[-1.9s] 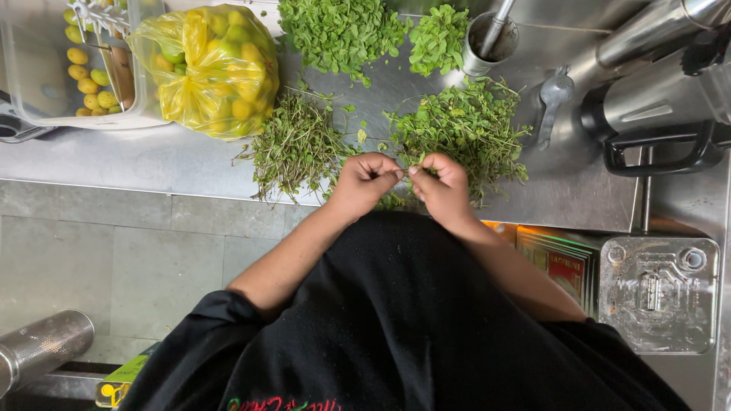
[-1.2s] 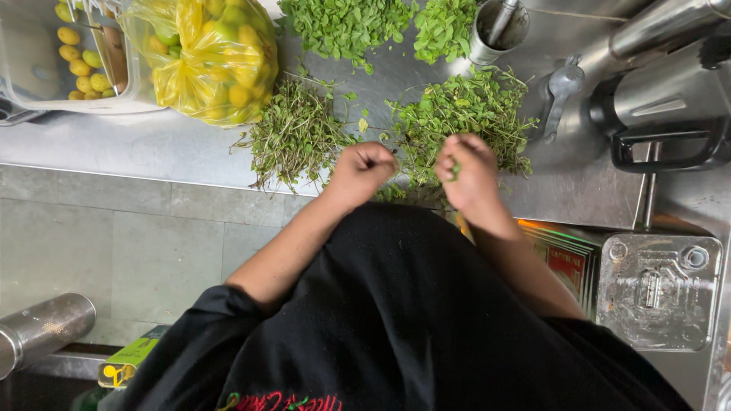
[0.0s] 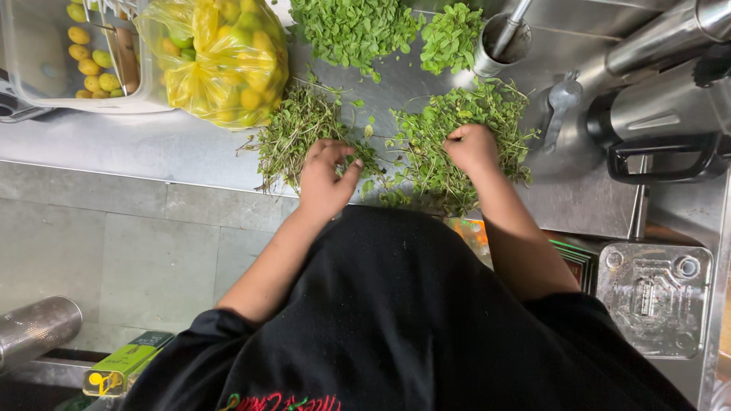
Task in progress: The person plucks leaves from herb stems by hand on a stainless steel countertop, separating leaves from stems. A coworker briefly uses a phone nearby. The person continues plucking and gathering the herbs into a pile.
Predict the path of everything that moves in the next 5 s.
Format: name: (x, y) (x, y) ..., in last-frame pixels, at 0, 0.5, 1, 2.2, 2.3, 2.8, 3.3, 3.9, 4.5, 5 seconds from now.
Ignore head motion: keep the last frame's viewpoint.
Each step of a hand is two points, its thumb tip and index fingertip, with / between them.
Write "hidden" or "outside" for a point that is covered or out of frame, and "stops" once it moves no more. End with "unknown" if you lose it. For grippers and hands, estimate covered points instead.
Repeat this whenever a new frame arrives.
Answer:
handful of herb leaves: hidden hidden hidden hidden hidden hidden (433, 177) (431, 175) (439, 172) (472, 176)
left hand: (356, 164)/(351, 152) (362, 167)/(356, 158) (370, 170)/(365, 161) (413, 178)/(411, 183) (411, 176)/(409, 182) (400, 174)/(403, 180) (401, 180)/(403, 184) (399, 179)/(402, 184) (400, 180)/(403, 185) (401, 175)/(405, 178)
right hand: (446, 143)/(449, 142) (489, 128)/(491, 126) (438, 137)/(440, 134) (418, 160)/(422, 166) (430, 152)/(428, 161) (410, 163)/(408, 162) (440, 145)/(433, 154) (427, 153)/(421, 144) (448, 139)/(434, 151) (459, 149)/(460, 146)

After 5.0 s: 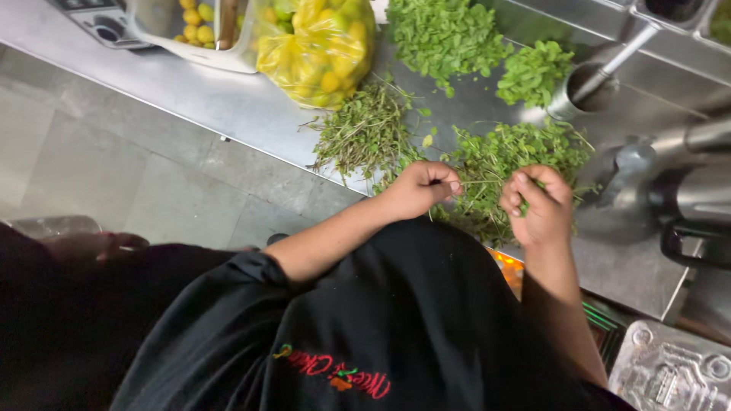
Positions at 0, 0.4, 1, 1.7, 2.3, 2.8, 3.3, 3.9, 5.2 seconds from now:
bunch of leafy herb stems: (508, 166) (508, 166) (508, 166) (508, 166) (510, 156) (504, 165) (503, 155) (503, 155) (465, 156)
single herb sprig: (480, 183) (448, 181) hidden hidden hidden hidden hidden hidden hidden
handful of herb leaves: (524, 205) (561, 199) (525, 115) (495, 47) hidden hidden hidden hidden hidden
left hand: (452, 189)/(456, 193) (435, 179)/(444, 177) (384, 142)/(378, 131) (387, 158)/(385, 151) (399, 171)/(399, 167) (446, 193)/(445, 189) (446, 202)/(444, 197) (400, 158)/(392, 141) (445, 182)/(426, 140)
right hand: (518, 177)/(519, 174) (579, 171)/(573, 176) (532, 174)/(535, 175) (532, 22)/(506, 33) (487, 191)/(513, 164) (544, 191)/(568, 172) (481, 190)/(504, 161) (521, 181)/(540, 164) (458, 149)/(493, 146)

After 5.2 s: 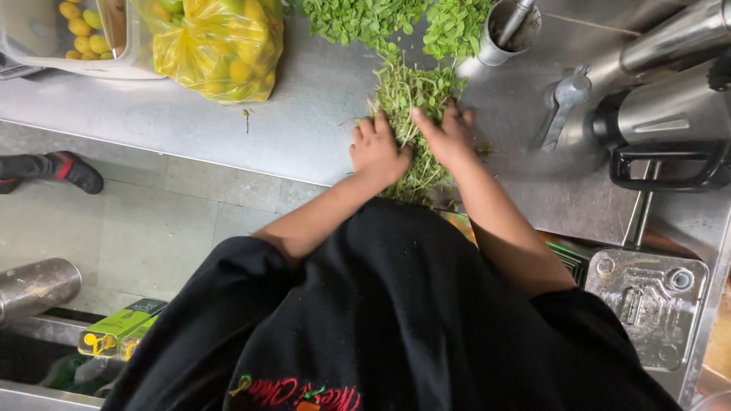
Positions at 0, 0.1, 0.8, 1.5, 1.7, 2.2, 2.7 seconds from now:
bunch of leafy herb stems: (417, 120) (424, 111) (440, 111) (552, 111) (583, 128) (596, 153) (599, 168)
small clump of herb scraps: hidden hidden hidden (423, 183) (449, 162) (453, 126) (488, 138)
left hand: (406, 150)/(377, 110) (416, 160)/(401, 120) (427, 175)/(429, 145) (421, 202)/(420, 130) (445, 176)/(439, 105) (456, 143)/(452, 67) (483, 168)/(515, 98)
right hand: (413, 113)/(452, 101) (396, 116)/(446, 103) (423, 113)/(435, 100) (547, 103)/(560, 86) (586, 122)/(587, 103) (588, 158)/(578, 146) (586, 175)/(569, 164)

